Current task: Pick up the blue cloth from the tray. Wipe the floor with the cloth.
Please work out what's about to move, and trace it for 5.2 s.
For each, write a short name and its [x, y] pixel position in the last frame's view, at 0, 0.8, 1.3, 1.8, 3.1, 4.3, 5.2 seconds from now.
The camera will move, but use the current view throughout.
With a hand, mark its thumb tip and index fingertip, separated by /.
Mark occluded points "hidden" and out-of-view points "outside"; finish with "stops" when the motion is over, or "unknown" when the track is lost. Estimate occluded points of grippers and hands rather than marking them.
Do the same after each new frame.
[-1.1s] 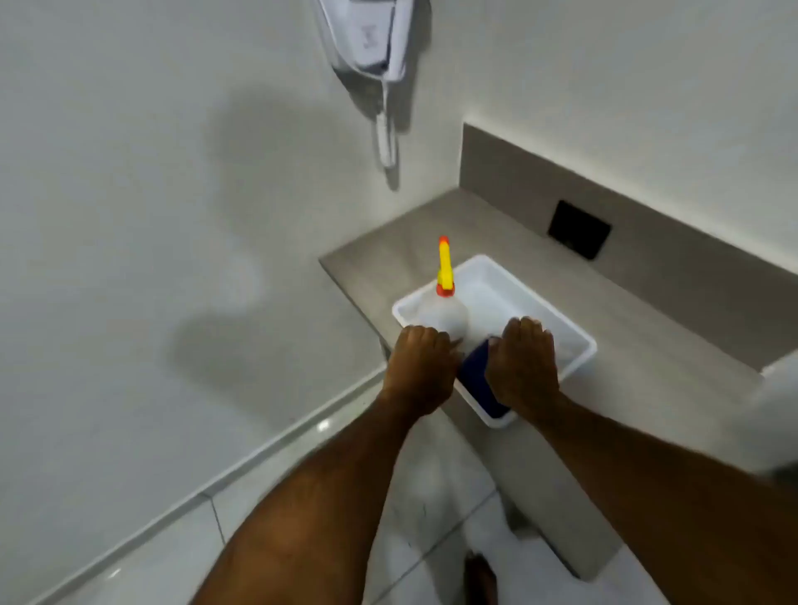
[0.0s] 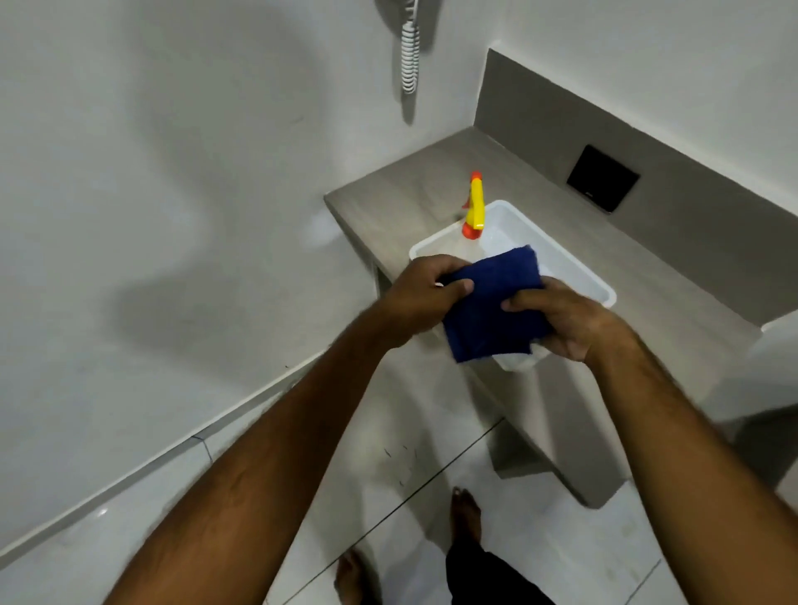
blue cloth: [495, 304] [404, 481] [405, 490] [399, 478] [379, 463] [408, 476] [387, 427]
left hand: [467, 283]/[471, 276] [340, 524]/[315, 496] [349, 500]/[328, 464] stops
right hand: [500, 309]/[489, 286] [402, 494]/[409, 474] [396, 503]/[401, 481] [405, 503]/[388, 480] [377, 483]/[368, 459] [402, 492]/[401, 471] [378, 444]/[382, 424]

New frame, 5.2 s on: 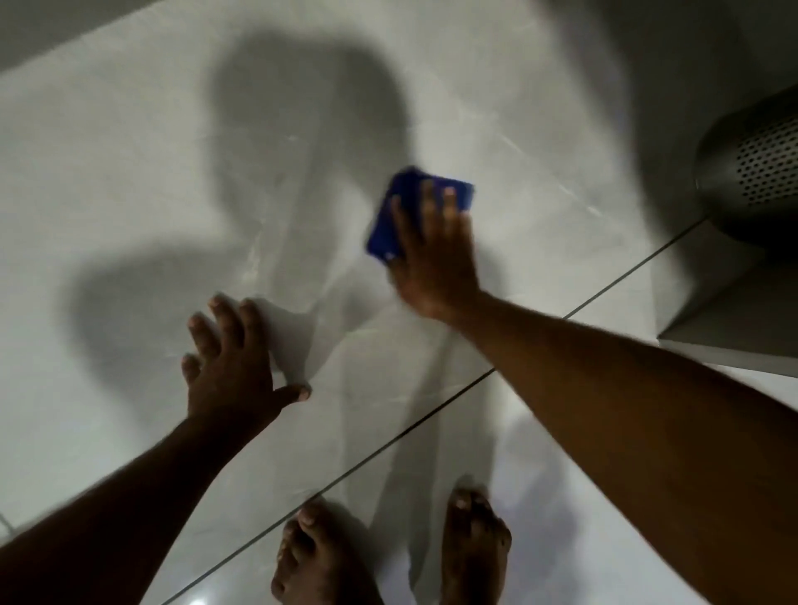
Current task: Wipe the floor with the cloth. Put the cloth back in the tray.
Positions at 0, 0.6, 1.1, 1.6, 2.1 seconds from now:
blue cloth: [418, 215] [319, 564] hidden hidden hidden
left hand: [311, 395]/[244, 301] [171, 463]/[96, 417] unknown
right hand: [391, 259]/[402, 205] [317, 556]/[327, 469] unknown

